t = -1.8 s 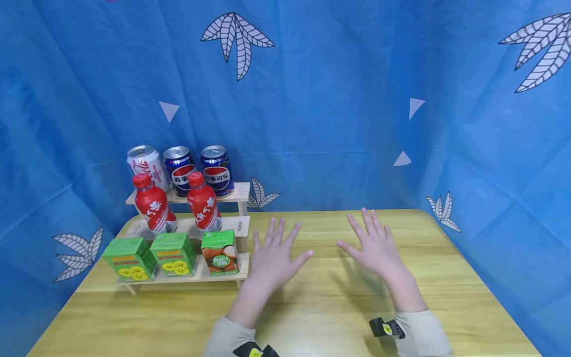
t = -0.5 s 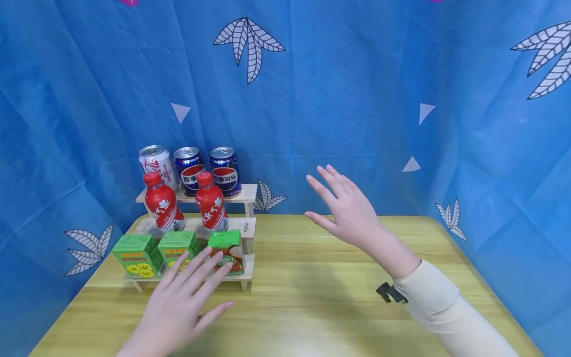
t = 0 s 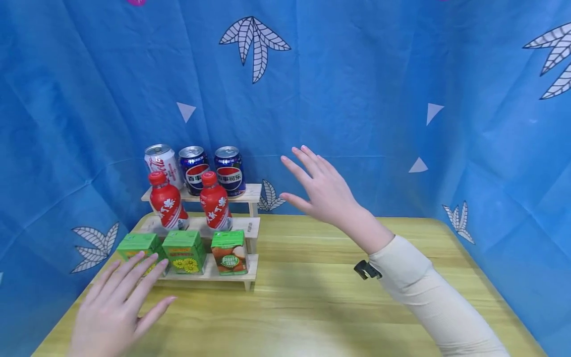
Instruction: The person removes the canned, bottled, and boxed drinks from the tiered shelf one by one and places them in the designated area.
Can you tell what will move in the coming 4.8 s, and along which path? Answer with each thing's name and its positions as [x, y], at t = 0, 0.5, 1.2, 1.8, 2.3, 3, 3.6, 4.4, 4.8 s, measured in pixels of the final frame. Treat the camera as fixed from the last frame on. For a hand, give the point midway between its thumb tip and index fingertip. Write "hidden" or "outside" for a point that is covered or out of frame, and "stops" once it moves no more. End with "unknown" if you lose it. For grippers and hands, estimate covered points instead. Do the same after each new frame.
blue Pepsi can: [229, 171] [229, 171] [229, 171] [229, 171] [229, 171] [228, 171] [231, 171] [240, 169] [253, 172]
left hand: [175, 280] [122, 279] [130, 269] [146, 279] [151, 283] [151, 283] unknown
right hand: [286, 178] [261, 161] [241, 151] [230, 157] [227, 161] [227, 159] [231, 158] [238, 159] [251, 162]

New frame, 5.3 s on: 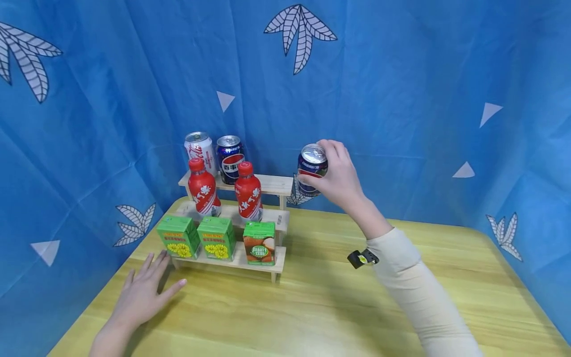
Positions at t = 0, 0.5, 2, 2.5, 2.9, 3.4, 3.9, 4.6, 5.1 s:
blue Pepsi can: [312, 171] [345, 188] [412, 233] [426, 238] stops
right hand: [310, 162] [342, 180] [413, 223] [425, 227] [428, 229] [427, 229] [424, 218] [391, 194] [353, 182]

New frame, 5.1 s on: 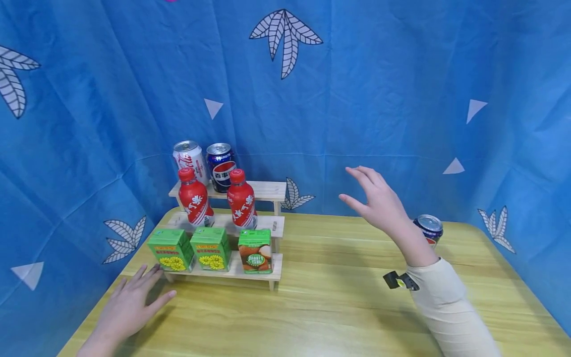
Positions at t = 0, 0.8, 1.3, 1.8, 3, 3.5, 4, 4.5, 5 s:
blue Pepsi can: [221, 167] [221, 167] [221, 167] [221, 167] [221, 168] [221, 168] [223, 168] [233, 165] [256, 160]
right hand: [346, 184] [294, 168] [264, 157] [240, 150] [222, 156] [223, 155] [224, 155] [233, 153] [255, 147]

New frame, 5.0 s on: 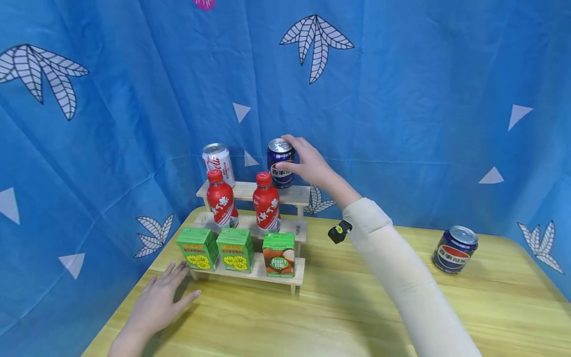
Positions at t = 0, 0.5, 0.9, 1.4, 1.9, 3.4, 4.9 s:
blue Pepsi can: [281, 164] [305, 166] [324, 169] [349, 181] [370, 200] [401, 233] [403, 244]
right hand: [281, 150] [305, 152] [324, 157] [350, 168] [371, 187] [402, 219] [403, 231]

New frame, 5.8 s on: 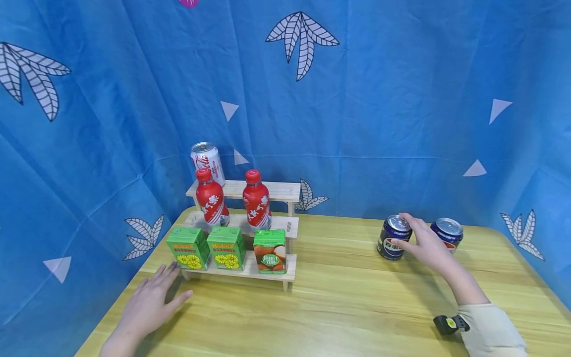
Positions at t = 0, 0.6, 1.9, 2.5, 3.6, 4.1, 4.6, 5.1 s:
right hand: [396, 226] [396, 225] [364, 202] [336, 197] [284, 182] [256, 170] [227, 155] [210, 145]

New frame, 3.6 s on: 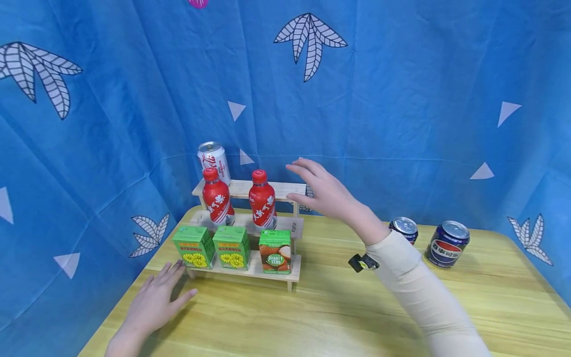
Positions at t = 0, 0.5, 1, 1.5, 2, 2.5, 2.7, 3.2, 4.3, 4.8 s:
right hand: [291, 183] [262, 170] [234, 154] [217, 144] [212, 144] [210, 147] [212, 150] stops

